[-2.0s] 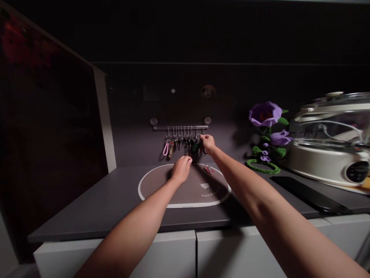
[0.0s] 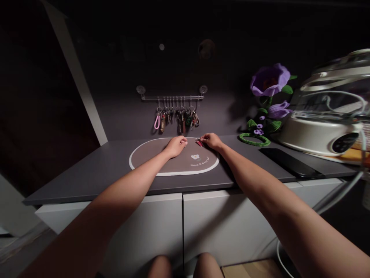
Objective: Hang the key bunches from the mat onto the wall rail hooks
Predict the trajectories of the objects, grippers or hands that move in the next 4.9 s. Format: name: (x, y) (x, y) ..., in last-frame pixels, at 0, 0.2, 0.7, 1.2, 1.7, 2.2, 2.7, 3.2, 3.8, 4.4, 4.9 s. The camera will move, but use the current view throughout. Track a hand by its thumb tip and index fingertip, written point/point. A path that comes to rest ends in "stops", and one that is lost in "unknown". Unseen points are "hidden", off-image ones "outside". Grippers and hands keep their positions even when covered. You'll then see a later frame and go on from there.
key bunch with red tag: (199, 143) (198, 143) (197, 142) (198, 139) (201, 124) (202, 109) (202, 114) (198, 115) (198, 115) (198, 115) hidden
left hand: (186, 143)/(188, 142) (187, 143)/(188, 142) (187, 143)/(188, 143) (186, 142)/(188, 143) (185, 142)/(187, 142) (186, 142)/(187, 143) (185, 142)/(187, 143) (188, 143)/(182, 133) (167, 159)/(149, 125) (160, 134)/(147, 119) (166, 110)/(165, 113)
right hand: (200, 140)/(200, 140) (198, 140)/(199, 141) (197, 140)/(198, 142) (196, 134)/(198, 135) (201, 116)/(203, 119) (203, 104)/(204, 104) (202, 109)/(202, 109) (201, 120)/(203, 119) (187, 152)/(200, 121) (196, 126)/(197, 122) unknown

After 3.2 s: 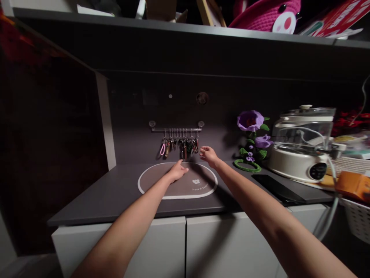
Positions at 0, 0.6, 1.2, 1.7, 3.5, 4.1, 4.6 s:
key bunch with brown patterned strap: (168, 149) (168, 149) (168, 149) (169, 149) (168, 164) (147, 183) (147, 183)
key bunch with brown leather fob: (185, 151) (185, 151) (185, 151) (185, 151) (176, 171) (172, 178) (172, 178)
key bunch with black and green fob: (190, 148) (190, 148) (190, 148) (190, 148) (182, 159) (188, 174) (188, 174)
key bunch with red tag: (197, 145) (197, 145) (197, 145) hidden hidden hidden (204, 176)
left hand: (189, 169)/(183, 159) (172, 184)/(159, 155) (166, 161)/(155, 148) (170, 140)/(169, 142) (169, 155)/(172, 154) (160, 173)/(160, 165) (158, 153)/(154, 163)
right hand: (199, 149)/(201, 148) (189, 179)/(198, 153) (196, 156)/(196, 151) unknown

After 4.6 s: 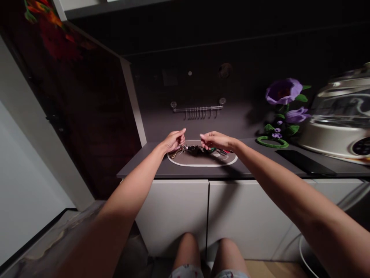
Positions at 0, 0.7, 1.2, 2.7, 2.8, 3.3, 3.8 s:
left hand: (185, 130)/(182, 138) (176, 137)/(177, 152) (185, 135)/(183, 141) (184, 149)/(187, 148) (184, 149)/(186, 148) (185, 144)/(186, 146) (181, 137)/(182, 138)
right hand: (201, 136)/(204, 144) (213, 136)/(213, 152) (198, 130)/(198, 142) (189, 142)/(187, 142) stops

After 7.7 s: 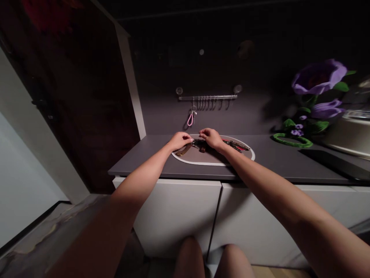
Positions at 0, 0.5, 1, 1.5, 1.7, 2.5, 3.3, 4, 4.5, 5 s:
key bunch with brown patterned strap: (184, 151) (184, 151) (183, 151) (185, 147) (185, 146) (186, 143) (189, 142) (196, 117) stops
left hand: (193, 140)/(192, 141) (194, 144)/(193, 143) (190, 143)/(191, 143) (192, 136)/(191, 136) (192, 135)/(190, 135) (189, 132)/(189, 130) (193, 130)/(193, 131) (190, 134)/(192, 137) stops
right hand: (200, 134)/(198, 134) (199, 140)/(195, 139) (198, 140)/(195, 140) (197, 141)/(195, 140) (197, 140)/(195, 139) (194, 134)/(194, 133) (197, 130)/(198, 131) (203, 106)/(203, 108) (200, 104)/(200, 105) (200, 108)/(199, 108)

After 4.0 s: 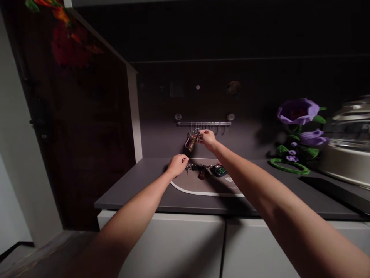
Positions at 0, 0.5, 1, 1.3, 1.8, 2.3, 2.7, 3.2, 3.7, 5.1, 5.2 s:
right hand: (199, 131)/(199, 133) (196, 129)/(196, 130) (196, 132)/(195, 133) (196, 133)/(197, 134) (200, 138)/(199, 135) (197, 151)/(195, 149) (196, 162)/(192, 161) (193, 163)/(191, 162) (192, 162)/(190, 162) (191, 158)/(190, 159) (192, 157)/(191, 157)

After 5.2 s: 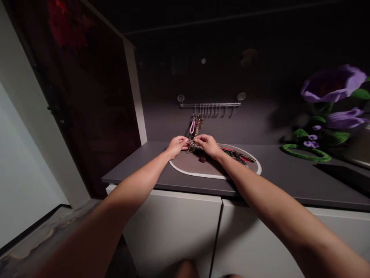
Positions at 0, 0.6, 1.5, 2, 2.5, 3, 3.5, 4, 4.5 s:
small bunch of silver keys: (191, 145) (202, 131) (201, 118) (202, 120) stops
left hand: (189, 139)/(188, 141) (192, 145)/(193, 148) (192, 146)/(193, 149) (190, 145)/(192, 148) (187, 146)/(189, 148) (191, 146)/(192, 147) (192, 148)/(193, 149) (191, 144)/(192, 146) (192, 139)/(192, 140)
right hand: (194, 140)/(194, 141) (204, 127)/(205, 129) (206, 112)/(205, 113) (204, 115)/(204, 117) (203, 123)/(205, 122) (203, 139)/(202, 137) (202, 145)/(198, 144) (200, 146)/(196, 146) (198, 143)/(196, 142)

